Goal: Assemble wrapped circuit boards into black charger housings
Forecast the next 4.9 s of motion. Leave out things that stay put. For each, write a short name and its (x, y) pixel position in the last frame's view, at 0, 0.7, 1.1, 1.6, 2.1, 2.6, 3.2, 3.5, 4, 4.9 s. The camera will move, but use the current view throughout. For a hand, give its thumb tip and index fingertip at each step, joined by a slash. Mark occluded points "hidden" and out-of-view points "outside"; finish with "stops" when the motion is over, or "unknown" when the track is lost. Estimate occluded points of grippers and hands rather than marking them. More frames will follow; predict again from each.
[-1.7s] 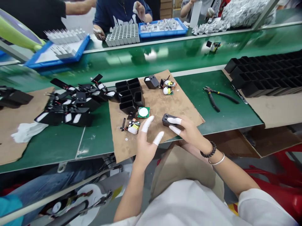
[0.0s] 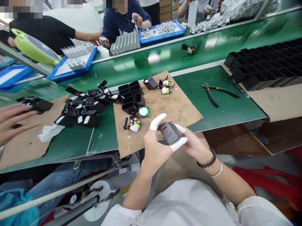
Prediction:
black charger housing with board inside: (170, 132) (159, 126) (155, 115) (134, 55) (114, 77) (114, 77) (114, 77) (114, 77) hidden hidden
wrapped circuit board with plug cover: (190, 49) (190, 49) (190, 49) (190, 49) (167, 53) (158, 54) (180, 109) (177, 110) (186, 110) (196, 120)
black charger housing: (128, 107) (128, 107) (128, 107) (128, 107) (128, 107) (128, 107) (128, 107) (128, 107) (142, 108) (169, 118)
left hand: (184, 138)/(165, 115) (150, 115)/(163, 121) (145, 115)/(158, 115) (159, 125)/(159, 117) unknown
right hand: (171, 123)/(170, 126) (177, 129)/(172, 130) (156, 119)/(153, 113) (140, 65)/(143, 61) (139, 60)/(140, 59) (166, 59)/(167, 59) (185, 112)/(180, 105) (184, 111)/(179, 106) (190, 110)/(187, 106) (200, 120)/(193, 119)

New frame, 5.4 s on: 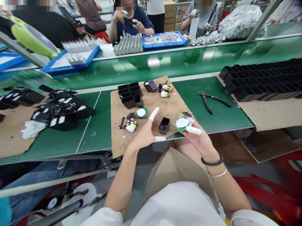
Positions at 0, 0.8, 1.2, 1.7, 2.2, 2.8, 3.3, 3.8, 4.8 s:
wrapped circuit board with plug cover: (183, 123) (178, 141) (180, 142) (178, 142) (174, 142) (174, 142) (172, 147) (174, 136) hidden
black charger housing: (164, 126) (167, 136) (168, 138) (168, 139) (168, 139) (168, 141) (172, 153) (170, 138) (168, 116)
left hand: (166, 137)/(160, 111) (170, 141)/(170, 124) (173, 145)/(173, 126) (173, 145)/(175, 127) (173, 145)/(173, 126) (174, 148)/(173, 131) (173, 171)/(177, 142) (179, 146)/(170, 128) (164, 131)/(155, 119)
right hand: (185, 128)/(184, 119) (176, 150)/(182, 130) (175, 155)/(183, 130) (177, 151)/(181, 134) (176, 150)/(174, 133) (173, 151)/(174, 134) (181, 137)/(180, 121) (182, 133)/(176, 128) (167, 121)/(165, 118)

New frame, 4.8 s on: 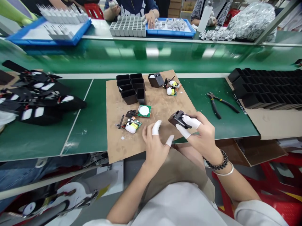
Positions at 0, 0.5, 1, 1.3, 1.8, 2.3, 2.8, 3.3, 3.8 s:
black charger housing: (177, 119) (178, 120) (172, 124) (172, 124) (170, 124) (173, 125) (175, 123) (175, 132) (174, 136)
left hand: (169, 134)/(161, 121) (163, 134)/(157, 122) (172, 128)/(170, 117) (173, 128)/(171, 118) (171, 129)/(171, 118) (170, 130)/(164, 112) (156, 135)/(151, 122) (177, 140)/(167, 122) (175, 144)/(166, 126)
right hand: (176, 125)/(174, 122) (175, 126)/(173, 120) (178, 127)/(171, 122) (176, 125)/(172, 121) (175, 124)/(170, 122) (174, 130)/(171, 124) (174, 128)/(172, 120) (179, 125)/(170, 126) (182, 131)/(177, 133)

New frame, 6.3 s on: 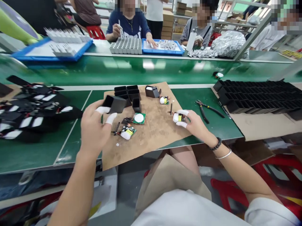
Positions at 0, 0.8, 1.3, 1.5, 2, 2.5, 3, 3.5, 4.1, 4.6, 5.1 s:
wrapped circuit board with plug cover: (178, 117) (181, 121) (183, 128) (185, 127) (175, 130) (180, 142) (179, 141) (178, 141) (176, 145) (168, 145) hidden
black charger housing: hidden (161, 133) (161, 127) (164, 128) (164, 130) (168, 138) (168, 137) (167, 137) (167, 141) (168, 152) (166, 134)
right hand: (177, 121)/(176, 111) (181, 130)/(181, 119) (182, 134)/(182, 126) (183, 134)/(186, 126) (171, 137)/(177, 124) (177, 154)/(181, 136) (176, 156)/(180, 134) (175, 157)/(179, 134) (172, 156)/(176, 136) (183, 140)/(183, 126) (173, 135)/(167, 130)

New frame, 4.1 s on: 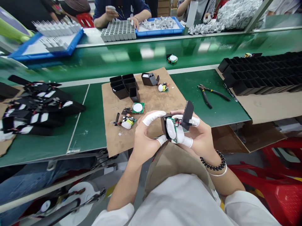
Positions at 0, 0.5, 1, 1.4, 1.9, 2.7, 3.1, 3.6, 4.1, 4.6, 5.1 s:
black charger housing: (166, 127) (167, 138) (165, 121) (163, 117) (162, 117) (179, 107) (183, 109) (179, 115) stops
wrapped circuit board with plug cover: (172, 59) (172, 59) (172, 59) (172, 59) (172, 59) (134, 61) (141, 77) (151, 103) stops
left hand: (169, 132)/(165, 115) (167, 150)/(172, 127) (169, 127)/(160, 113) (165, 122)/(156, 111) (163, 124)/(156, 113) (139, 72)/(132, 65) unknown
right hand: (169, 140)/(172, 121) (180, 124)/(181, 111) (171, 120)/(165, 116) (165, 117)/(159, 112) (161, 119)/(158, 114) (180, 108)/(178, 102) (181, 111)/(180, 106) (179, 117)/(178, 108) (177, 121)/(181, 108) (178, 119)/(177, 113) (178, 120)/(174, 114)

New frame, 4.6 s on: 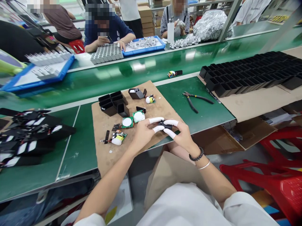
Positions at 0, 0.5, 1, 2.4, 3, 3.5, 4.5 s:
black charger housing: (165, 126) (164, 125) (164, 127) (150, 149) (155, 134) (156, 131) hidden
wrapped circuit board with plug cover: (172, 74) (172, 74) (172, 74) (172, 74) (172, 74) (172, 74) (104, 87)
left hand: (166, 126)/(164, 119) (166, 129)/(166, 118) (159, 132)/(161, 120) (161, 164)/(158, 135) (161, 139)/(148, 126) (164, 135)/(150, 125) unknown
right hand: (165, 128)/(163, 122) (165, 129)/(161, 124) (165, 128)/(160, 125) (162, 132)/(168, 135) (162, 130)/(160, 126) (159, 133)/(152, 138) (116, 83)/(116, 80)

